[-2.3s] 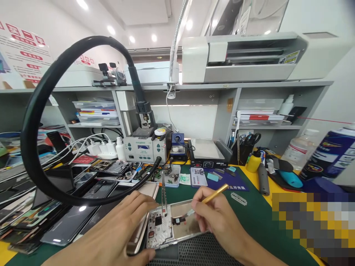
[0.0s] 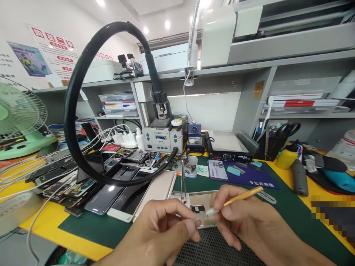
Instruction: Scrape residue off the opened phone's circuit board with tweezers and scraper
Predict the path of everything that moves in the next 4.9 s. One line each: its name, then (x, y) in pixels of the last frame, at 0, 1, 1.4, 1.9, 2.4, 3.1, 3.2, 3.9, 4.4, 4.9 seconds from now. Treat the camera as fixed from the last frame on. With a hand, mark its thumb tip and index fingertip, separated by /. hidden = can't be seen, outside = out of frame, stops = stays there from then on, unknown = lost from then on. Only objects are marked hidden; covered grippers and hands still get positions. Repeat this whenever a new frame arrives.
gold-handled scraper knife: (231, 202) (230, 209) (227, 206) (222, 203) (222, 203) (220, 201) stops
left hand: (202, 221)/(198, 234) (193, 238)/(198, 248) (196, 233)/(199, 248) (204, 227)/(200, 243) (204, 227)/(199, 241) (198, 232)/(201, 245) (198, 233)/(200, 245) (201, 232)/(201, 244) stops
right hand: (222, 210)/(220, 211) (225, 222)/(223, 222) (218, 213)/(216, 216) (210, 200)/(208, 208) (210, 200)/(210, 211) (206, 195)/(211, 228) (205, 195)/(209, 228) (203, 195)/(209, 225) (203, 196)/(209, 222) (203, 198)/(210, 223)

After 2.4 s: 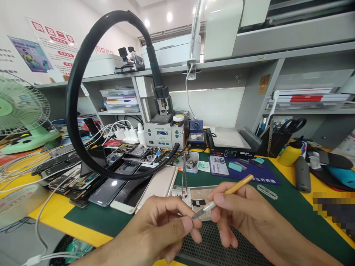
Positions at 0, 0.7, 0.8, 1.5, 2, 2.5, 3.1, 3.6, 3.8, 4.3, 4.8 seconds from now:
left hand: (205, 219)/(200, 233) (199, 224)/(202, 236) (199, 224)/(201, 237) (202, 223)/(202, 235) (203, 224)/(201, 235) (203, 222)/(200, 235) (197, 222)/(198, 233) (200, 228)/(197, 234) (202, 227)/(197, 234) (202, 221)/(194, 237) (187, 194)/(182, 210)
right hand: (211, 194)/(211, 204) (208, 188)/(211, 220) (206, 188)/(210, 220) (205, 189)/(210, 218) (204, 189)/(210, 215) (204, 192)/(211, 216) (209, 193)/(207, 209) (209, 193)/(205, 204) (207, 192)/(206, 204) (206, 199)/(206, 206) (204, 196)/(208, 204)

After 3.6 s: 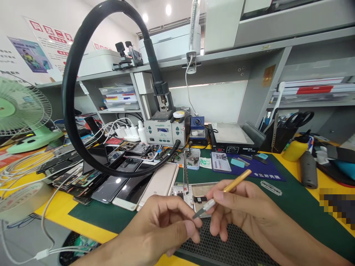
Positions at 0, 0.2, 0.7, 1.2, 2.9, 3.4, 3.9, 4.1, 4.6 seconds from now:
gold-handled scraper knife: (222, 194) (222, 194) (224, 194) (225, 188) hidden hidden hidden (218, 191) (207, 197)
left hand: (201, 225)/(198, 231) (203, 225)/(198, 231) (203, 219)/(195, 234) (188, 191)/(182, 207) (178, 218)/(178, 199) (178, 217)/(176, 199) (178, 218)/(179, 197) (179, 219)/(180, 196) (178, 219)/(182, 194)

